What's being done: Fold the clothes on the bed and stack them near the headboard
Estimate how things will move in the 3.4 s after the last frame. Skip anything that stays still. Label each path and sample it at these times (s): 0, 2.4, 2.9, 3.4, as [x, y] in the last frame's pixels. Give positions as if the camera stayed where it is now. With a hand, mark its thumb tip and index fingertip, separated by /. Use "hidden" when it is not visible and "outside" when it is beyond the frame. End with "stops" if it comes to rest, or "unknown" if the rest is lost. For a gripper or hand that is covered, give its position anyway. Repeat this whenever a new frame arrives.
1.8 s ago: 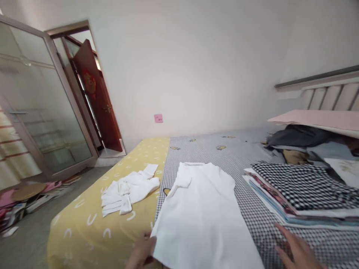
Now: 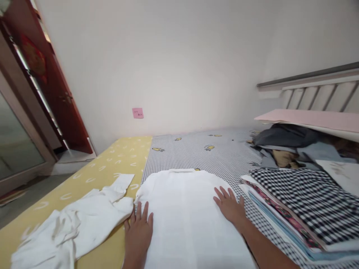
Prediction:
white short-sleeved top: [188, 217] [191, 220] [199, 236] [210, 260]
right hand: [216, 197]/[214, 189] [135, 224]/[134, 211] unknown

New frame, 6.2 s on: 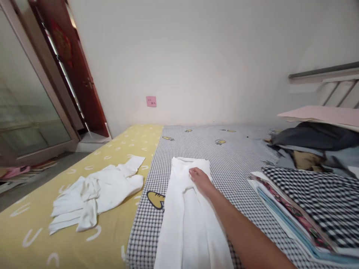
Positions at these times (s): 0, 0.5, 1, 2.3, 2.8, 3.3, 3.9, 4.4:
white short-sleeved top: [191, 213] [194, 239] [193, 232] [204, 252] [194, 215] stops
right hand: [193, 170]/[193, 170] [226, 225]/[220, 219] outside unknown

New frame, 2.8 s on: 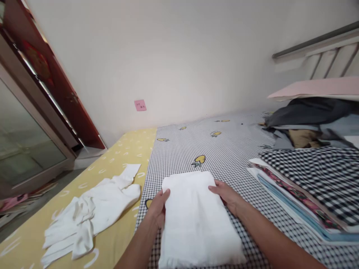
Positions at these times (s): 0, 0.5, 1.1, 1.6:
left hand: [171, 188]/[172, 187] [158, 186]/[159, 177] [185, 196]/[184, 184] [163, 193]/[165, 188]
right hand: [206, 186]/[203, 181] [211, 177]/[210, 164] [191, 196]/[185, 184] [202, 180]/[200, 169]

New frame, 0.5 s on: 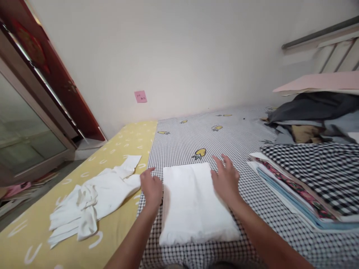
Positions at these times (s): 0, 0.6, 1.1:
left hand: [159, 176]/[160, 168] [185, 187]/[184, 176] [163, 184]/[166, 179]
right hand: [212, 169]/[211, 156] [191, 186]/[185, 176] [203, 172]/[201, 162]

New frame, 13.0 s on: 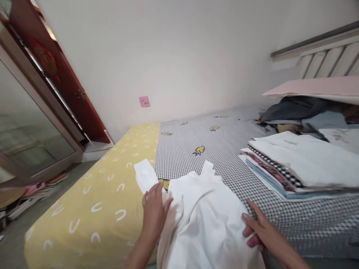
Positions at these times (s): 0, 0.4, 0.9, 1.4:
white long-sleeved blouse: [205, 220] [200, 217] hidden [193, 189]
left hand: [166, 197]/[163, 187] [163, 189]/[165, 185] unknown
right hand: [244, 210]/[249, 201] [237, 200]/[239, 200] unknown

